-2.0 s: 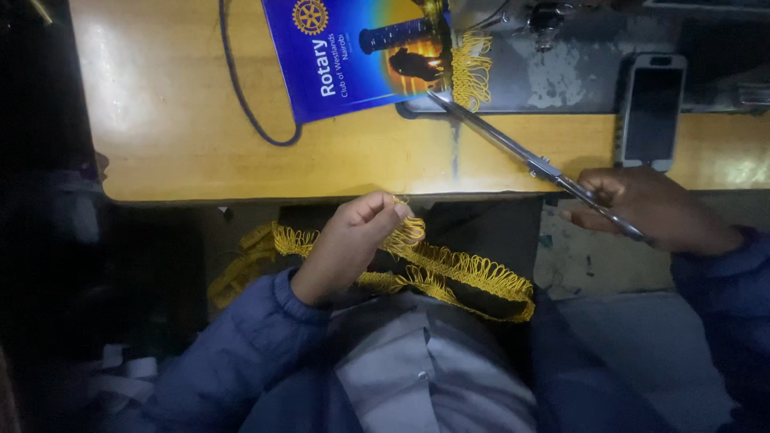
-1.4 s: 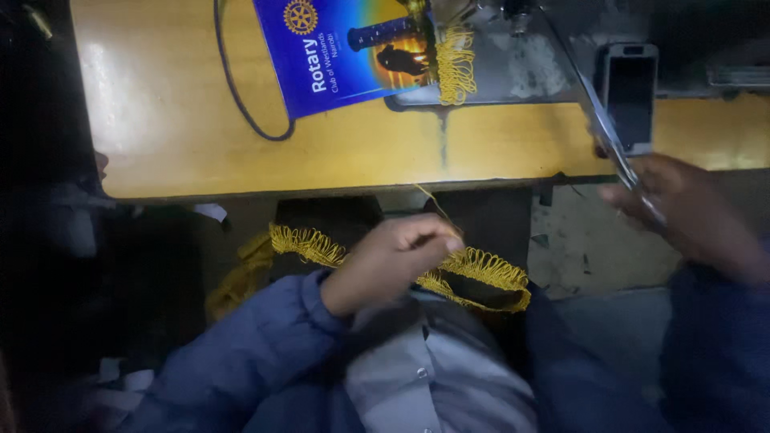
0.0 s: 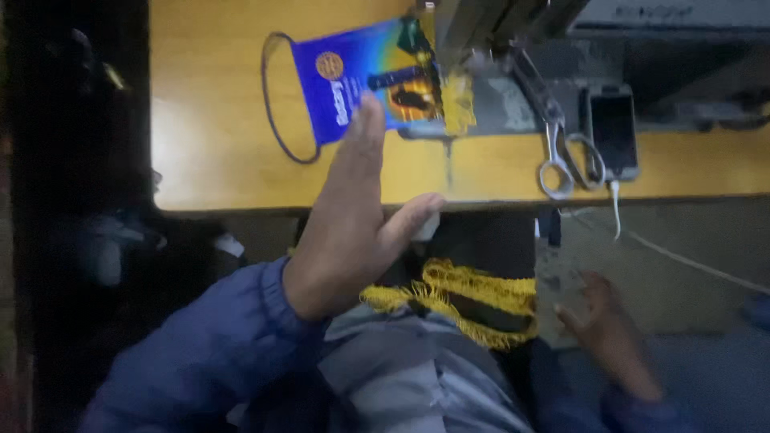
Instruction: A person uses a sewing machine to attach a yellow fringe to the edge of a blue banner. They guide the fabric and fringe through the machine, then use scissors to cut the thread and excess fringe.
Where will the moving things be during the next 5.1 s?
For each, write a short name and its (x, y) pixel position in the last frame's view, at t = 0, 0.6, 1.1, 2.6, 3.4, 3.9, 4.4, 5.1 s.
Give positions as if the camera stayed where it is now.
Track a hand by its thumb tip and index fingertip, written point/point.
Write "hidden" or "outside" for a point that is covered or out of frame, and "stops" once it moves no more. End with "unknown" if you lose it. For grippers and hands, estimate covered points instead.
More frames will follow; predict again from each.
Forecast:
left hand: (440, 211)/(384, 117) (426, 116)/(420, 114) (430, 116)/(428, 104) (453, 95)/(458, 87) (450, 97)/(451, 79) (440, 106)/(454, 93) (450, 105)/(450, 100) (447, 102)/(450, 100)
right hand: (560, 317)/(578, 278) (500, 174)/(492, 151) (459, 138)/(458, 111) (460, 117)/(465, 102) (463, 118)/(466, 114) (464, 116)/(465, 114) (482, 111)/(491, 91) (460, 115)/(464, 97)

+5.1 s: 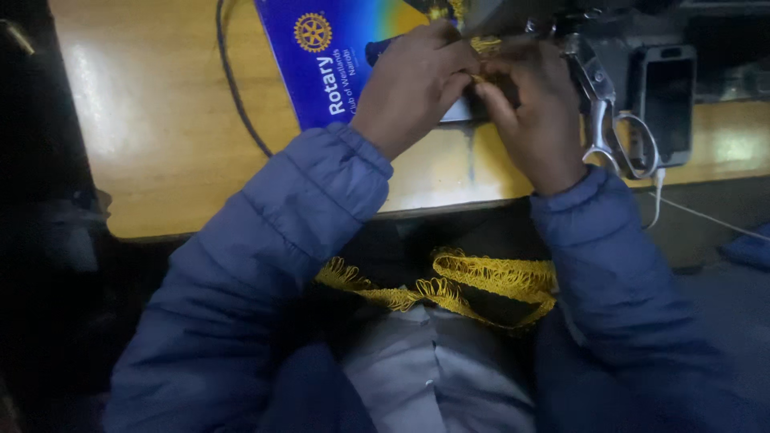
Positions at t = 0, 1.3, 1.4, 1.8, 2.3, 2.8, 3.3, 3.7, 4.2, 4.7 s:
blue Rotary banner with yellow fringe: (356, 54) (350, 57) (348, 55) (348, 57) (351, 57) (351, 58) (349, 60) (345, 60) stops
left hand: (468, 77)/(472, 76) (448, 44)/(455, 36) (447, 46)/(454, 40) (448, 48)/(458, 41) (449, 77)/(461, 85) (451, 80)/(448, 83) (448, 71)/(463, 66) (454, 100)/(463, 91) (447, 90)/(462, 91) (446, 83)/(459, 81)
right hand: (483, 94)/(492, 72) (478, 90)/(485, 88) (478, 90)/(484, 85) (477, 91)/(479, 92) (490, 98)/(479, 91) (502, 117)/(472, 94) (505, 129)/(472, 99) (508, 134)/(471, 99) (516, 123)/(479, 89) (474, 100)/(483, 96)

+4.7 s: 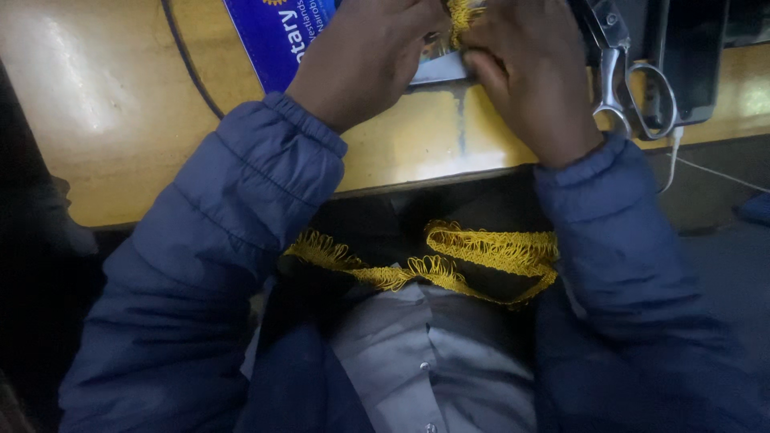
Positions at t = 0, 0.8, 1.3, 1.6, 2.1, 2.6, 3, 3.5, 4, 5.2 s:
blue Rotary banner with yellow fringe: (310, 22) (307, 26) (308, 25) (310, 26) (314, 21) (312, 18) (311, 17) (302, 6) outside outside
left hand: (431, 38)/(445, 35) (426, 37)/(445, 35) (425, 51)/(450, 49) (429, 55)/(445, 53) (434, 75)/(457, 50) (444, 64)/(449, 54) (450, 58)/(445, 58) (443, 58)/(450, 46) (440, 56)/(446, 39) (441, 45)/(462, 14)
right hand: (465, 58)/(474, 52) (472, 45)/(478, 44) (469, 63)/(470, 60) (492, 85)/(469, 49) (498, 105)/(460, 61) (504, 105)/(467, 58) (508, 100)/(467, 55) (512, 98)/(467, 54) (507, 94)/(466, 43) (504, 76)/(466, 13)

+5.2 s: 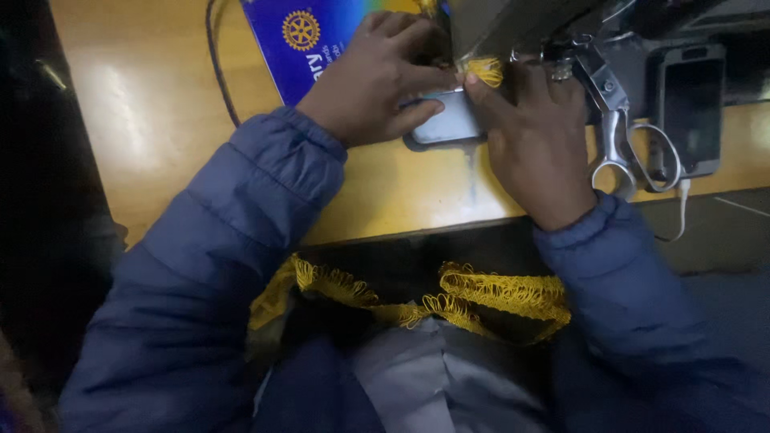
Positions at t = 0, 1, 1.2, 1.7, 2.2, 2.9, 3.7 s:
left hand: (449, 110)/(467, 84) (447, 95)/(459, 75) (445, 95)/(460, 79) (440, 87)/(452, 68) (438, 83)/(449, 65) (446, 94)/(461, 83) (443, 105)/(458, 91)
right hand: (509, 134)/(471, 84) (769, 140)/outside outside/(766, 139) outside outside outside outside

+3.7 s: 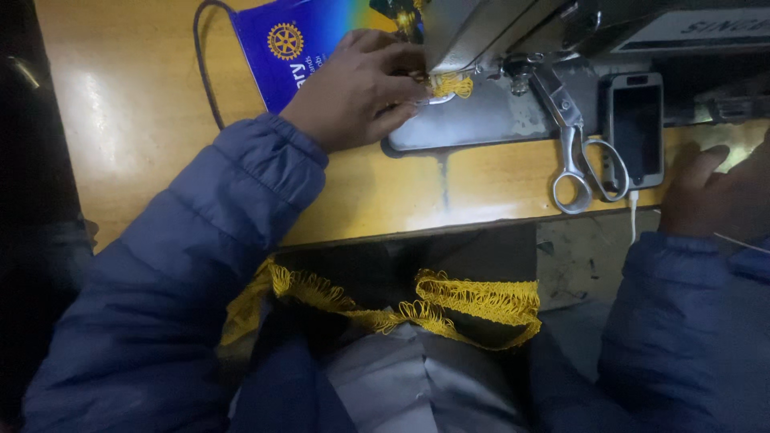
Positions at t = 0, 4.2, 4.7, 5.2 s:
blue Rotary banner with yellow fringe: (325, 41) (311, 75) (286, 90) (234, 111)
left hand: (419, 114)/(432, 102) outside outside/(247, 25) (153, 12)/(140, 61)

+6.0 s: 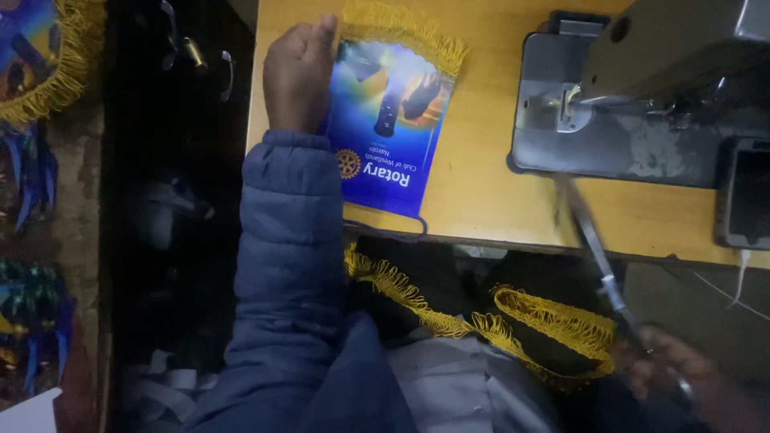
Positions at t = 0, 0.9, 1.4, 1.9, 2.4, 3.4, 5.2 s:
blue Rotary banner with yellow fringe: (387, 123) (388, 122) (390, 123) (391, 131) (387, 123) (384, 112) (334, 145)
large metal scissors: (608, 283) (403, 170) (402, 170) (495, 236) (484, 197) (499, 210) (671, 240)
left hand: (330, 26)/(325, 73) (324, 32)/(322, 61) (320, 31)/(319, 62) (370, 48)/(343, 57) (351, 38)/(341, 59) (347, 30)/(345, 37) (335, 194)/(344, 184)
right hand: (649, 349)/(625, 354) (430, 205)/(424, 232) (411, 209)/(425, 234) (529, 285)/(511, 300) (512, 241)/(488, 262) (515, 270)/(502, 270) (690, 290)/(678, 307)

